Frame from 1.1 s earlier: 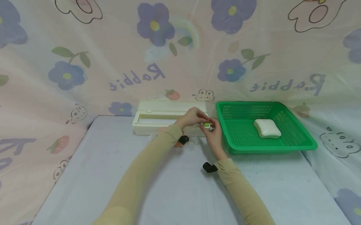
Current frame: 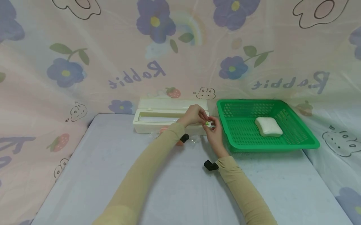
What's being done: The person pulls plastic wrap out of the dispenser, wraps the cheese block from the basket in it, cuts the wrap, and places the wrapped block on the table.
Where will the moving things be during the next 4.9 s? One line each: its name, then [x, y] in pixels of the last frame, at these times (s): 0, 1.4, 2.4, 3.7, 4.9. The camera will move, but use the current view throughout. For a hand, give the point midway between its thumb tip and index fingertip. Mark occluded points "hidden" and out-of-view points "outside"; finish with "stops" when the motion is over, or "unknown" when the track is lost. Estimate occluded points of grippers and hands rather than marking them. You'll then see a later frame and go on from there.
pink-orange cheese block: [171, 136] [171, 136] [171, 136] [171, 136] [173, 144]
small green slide cutter: [208, 123] [174, 122] [136, 121] stops
clear plastic wrap sheet: [180, 139] [180, 139] [180, 139] [172, 137] [174, 144]
left hand: [208, 122] [175, 121] [136, 119] [155, 136] [153, 141]
right hand: [208, 121] [208, 122] [207, 122] [204, 130] [196, 142]

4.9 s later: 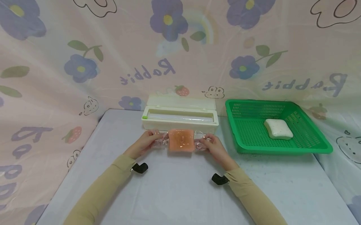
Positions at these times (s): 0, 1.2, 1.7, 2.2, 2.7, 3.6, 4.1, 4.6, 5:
pink-orange cheese block: [182, 141] [183, 157] [182, 157] [182, 157] [183, 155] stops
clear plastic wrap sheet: [182, 141] [185, 159] [186, 161] [185, 160] [183, 159] [185, 156] stops
left hand: [161, 138] [167, 142] [160, 148] [169, 160] [175, 155] stops
right hand: [203, 141] [205, 175] [208, 154] [199, 148] [200, 157] [191, 171] [182, 179] [182, 183] [184, 180]

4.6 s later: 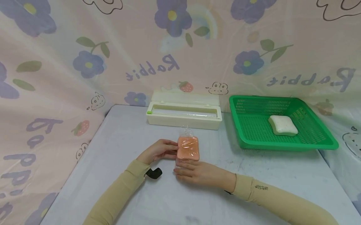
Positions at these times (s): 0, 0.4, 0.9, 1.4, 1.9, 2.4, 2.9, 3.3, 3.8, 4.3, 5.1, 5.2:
left hand: [180, 148] [179, 149] [179, 149] [179, 149] [179, 149] [179, 149] [180, 149] [180, 148] [179, 138] [178, 140] [186, 158] [185, 155]
right hand: [185, 177] [187, 174] [189, 155] [188, 156] [188, 150] [190, 148] [192, 145] [197, 145] [201, 160] [203, 157] [205, 138] [205, 138]

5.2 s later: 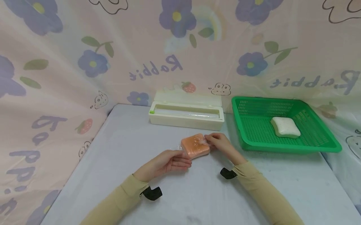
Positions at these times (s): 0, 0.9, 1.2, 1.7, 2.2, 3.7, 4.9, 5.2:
left hand: [187, 155] [184, 133] [182, 137] [184, 138] [186, 145] stops
right hand: [207, 139] [203, 142] [206, 136] [212, 140] [211, 136] [193, 175] [194, 149] [195, 148]

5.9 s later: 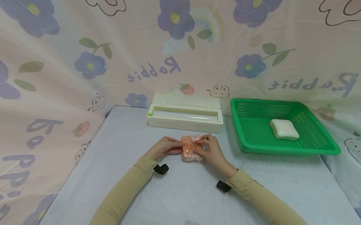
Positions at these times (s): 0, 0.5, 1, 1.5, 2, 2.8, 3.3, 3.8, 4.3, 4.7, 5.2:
pink-orange cheese block: [192, 148] [192, 148] [194, 148] [191, 149] [177, 145] [150, 139] [137, 135] [138, 135] [143, 136] stops
clear plastic wrap sheet: [192, 148] [192, 148] [194, 148] [191, 149] [177, 145] [150, 139] [138, 135] [138, 135] [143, 136] stops
left hand: [184, 146] [185, 134] [196, 138] [192, 140] [176, 139] [143, 136] [131, 135] [130, 135] [126, 129] [146, 117] [166, 114]
right hand: [196, 148] [208, 142] [207, 143] [204, 141] [189, 138] [166, 136] [154, 133] [153, 134] [159, 136] [181, 132] [209, 115]

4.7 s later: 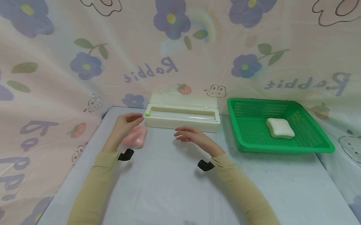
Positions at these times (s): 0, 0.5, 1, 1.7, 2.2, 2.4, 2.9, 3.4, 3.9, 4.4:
left hand: [143, 117] [163, 114] [163, 113] [158, 113] [159, 113] [159, 112] [160, 109] stops
right hand: [178, 132] [206, 115] [208, 115] [209, 118] [210, 119] [209, 119] [211, 114] stops

